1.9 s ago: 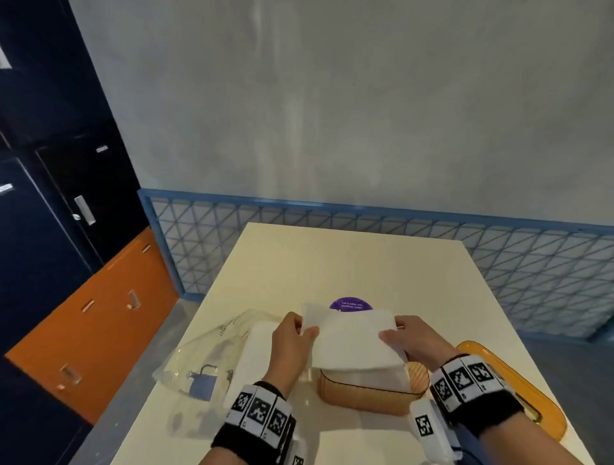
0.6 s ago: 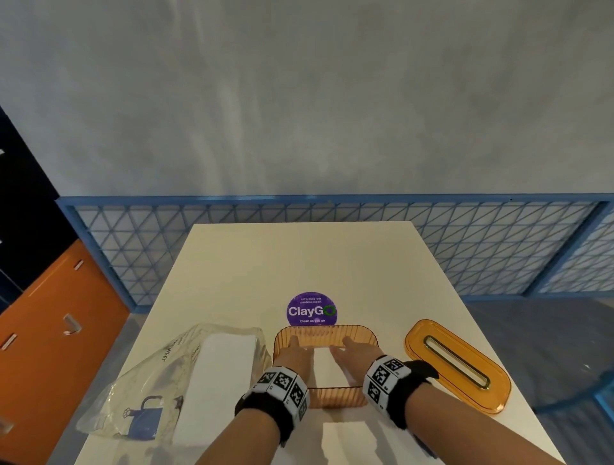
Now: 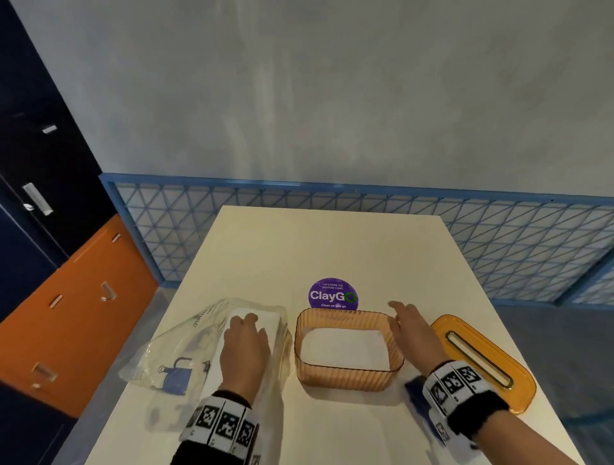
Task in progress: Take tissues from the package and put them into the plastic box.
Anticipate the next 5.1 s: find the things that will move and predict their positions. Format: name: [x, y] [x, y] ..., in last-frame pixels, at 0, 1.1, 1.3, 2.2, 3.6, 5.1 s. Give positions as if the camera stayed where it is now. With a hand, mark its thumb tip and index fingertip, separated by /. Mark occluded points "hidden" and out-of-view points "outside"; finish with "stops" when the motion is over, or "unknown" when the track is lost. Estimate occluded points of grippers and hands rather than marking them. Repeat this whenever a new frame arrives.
white tissue bunch: hidden [243, 332] [233, 335] [291, 332] [344, 335] [340, 361]
left hand: [263, 324]/[257, 314] [240, 341]/[237, 327] [224, 335]/[228, 334] [238, 313]/[251, 311] [304, 313]/[289, 281] [283, 313]/[283, 306]
right hand: [390, 316]/[387, 301] [392, 321]/[390, 330] [391, 322]/[389, 330] [309, 306]/[300, 278] [368, 320]/[369, 324] [374, 313]/[373, 297]

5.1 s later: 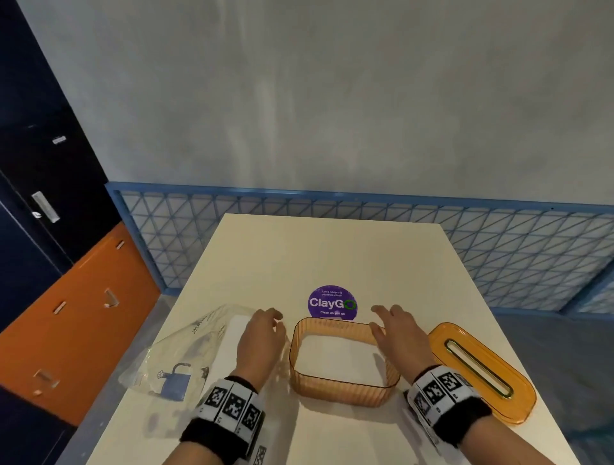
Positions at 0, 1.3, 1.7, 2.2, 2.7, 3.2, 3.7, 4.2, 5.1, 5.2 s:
white tissue bunch: hidden [243, 337] [258, 321] [299, 311] [261, 320] [245, 332] [244, 345] [236, 354] [347, 352] [347, 353]
left hand: [281, 319]/[282, 312] [242, 351]/[242, 340] [240, 320]/[247, 309] [280, 348]/[258, 301] [222, 325]/[227, 305] [199, 327]/[205, 311] [202, 350]/[205, 333] [197, 355]/[196, 340] [311, 331]/[310, 297] [312, 335]/[315, 302]
right hand: [372, 320]/[371, 304] [381, 322]/[379, 336] [362, 294]/[360, 307] [309, 302]/[304, 287] [294, 306]/[287, 294] [268, 336]/[269, 313] [277, 340]/[273, 323] [273, 348]/[273, 327] [372, 345]/[374, 336] [373, 347]/[374, 333]

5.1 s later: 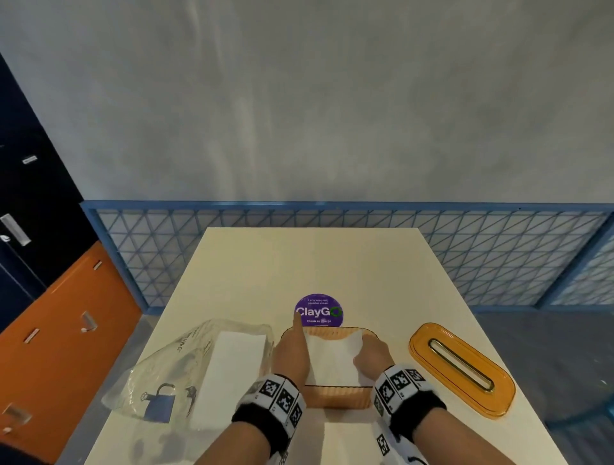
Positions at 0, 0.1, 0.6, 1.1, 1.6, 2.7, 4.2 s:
left hand: [298, 341]/[295, 306] [299, 344]/[300, 311] [306, 359]/[310, 348] [290, 326]/[297, 309] [260, 365]/[237, 357] [254, 357]/[240, 357] [263, 325]/[271, 317]
right hand: [358, 350]/[360, 341] [359, 351]/[360, 338] [355, 370]/[342, 350] [355, 328]/[347, 317] [374, 333]/[371, 340] [374, 335]/[373, 344] [323, 311]/[312, 293]

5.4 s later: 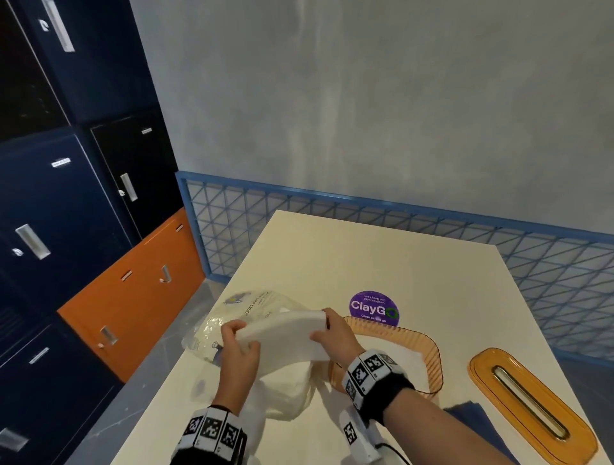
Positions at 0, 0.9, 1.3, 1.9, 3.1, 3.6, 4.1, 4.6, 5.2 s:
white tissue bunch: [283, 340] [398, 349] [398, 350] [388, 353] stops
white tissue bunch: hidden hidden hidden hidden hidden hidden hidden [290, 314] [331, 310]
left hand: [253, 343]/[246, 324] [354, 329]/[354, 316] [348, 337]/[360, 325] [340, 360]/[366, 344] [310, 343]/[294, 335] [314, 343]/[295, 333] [307, 355]/[295, 325] [283, 322]/[285, 317] [310, 335]/[299, 296]
right hand: [313, 331]/[311, 319] [416, 349]/[420, 347] [416, 348]/[409, 316] [408, 374]/[384, 344] [432, 339]/[425, 351] [432, 341]/[423, 351] [432, 340]/[424, 351] [428, 339]/[428, 341] [340, 311]/[335, 297]

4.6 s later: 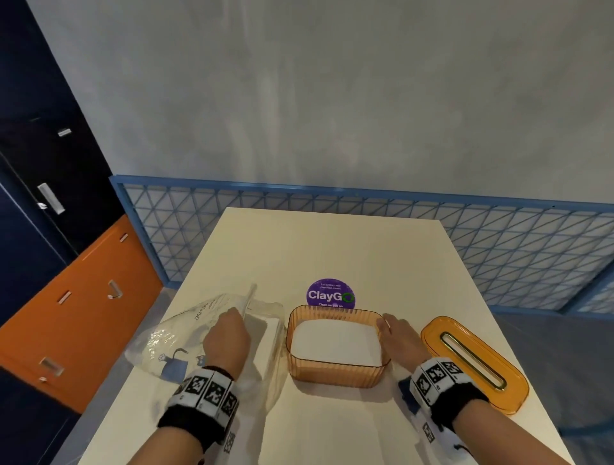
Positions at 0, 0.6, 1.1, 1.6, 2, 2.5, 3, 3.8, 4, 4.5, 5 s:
white tissue bunch: [243, 314] [265, 314] [216, 335] [200, 338] [210, 339] [292, 309] [338, 332] [338, 336] [335, 339] stops
left hand: [234, 325]/[237, 319] [258, 335]/[245, 296] [198, 325]/[206, 310] [200, 352]/[191, 336] [210, 354]/[198, 336] [276, 295]/[273, 292] [312, 321]/[306, 315] [307, 345]/[327, 323] [311, 343]/[326, 324] [270, 342]/[254, 331] [257, 347]/[256, 342]
right hand: [379, 318]/[381, 320] [288, 305]/[284, 292] [267, 328]/[262, 308] [261, 325]/[259, 312] [267, 326]/[263, 316] [335, 294]/[336, 299] [368, 325]/[368, 321] [365, 360]/[339, 328] [363, 355]/[340, 328] [385, 319]/[384, 329] [387, 322]/[387, 324]

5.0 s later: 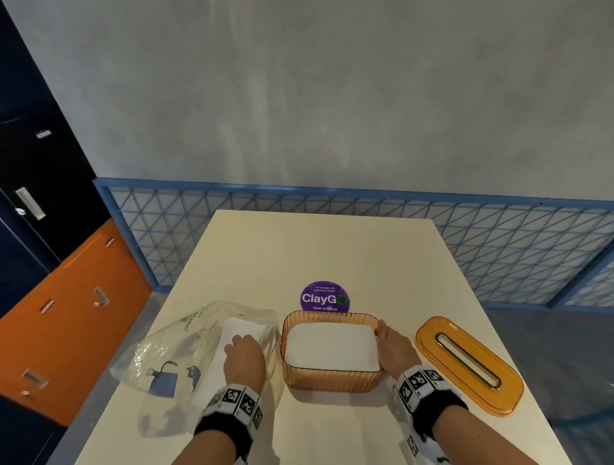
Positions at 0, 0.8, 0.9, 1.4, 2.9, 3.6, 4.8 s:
white tissue bunch: hidden [230, 338] [228, 337] [240, 327] [331, 333] [333, 331] [334, 324]
left hand: [251, 355]/[249, 349] [256, 337]/[251, 329] [256, 331]/[250, 327] [237, 330]/[235, 326] [293, 331]/[299, 315] [294, 330]/[296, 313] [293, 311]/[291, 307]
right hand: [382, 325]/[382, 327] [382, 321]/[377, 334] [380, 322]/[377, 331] [376, 332]/[375, 333] [352, 328]/[352, 313] [351, 338]/[354, 317] [370, 318]/[372, 304]

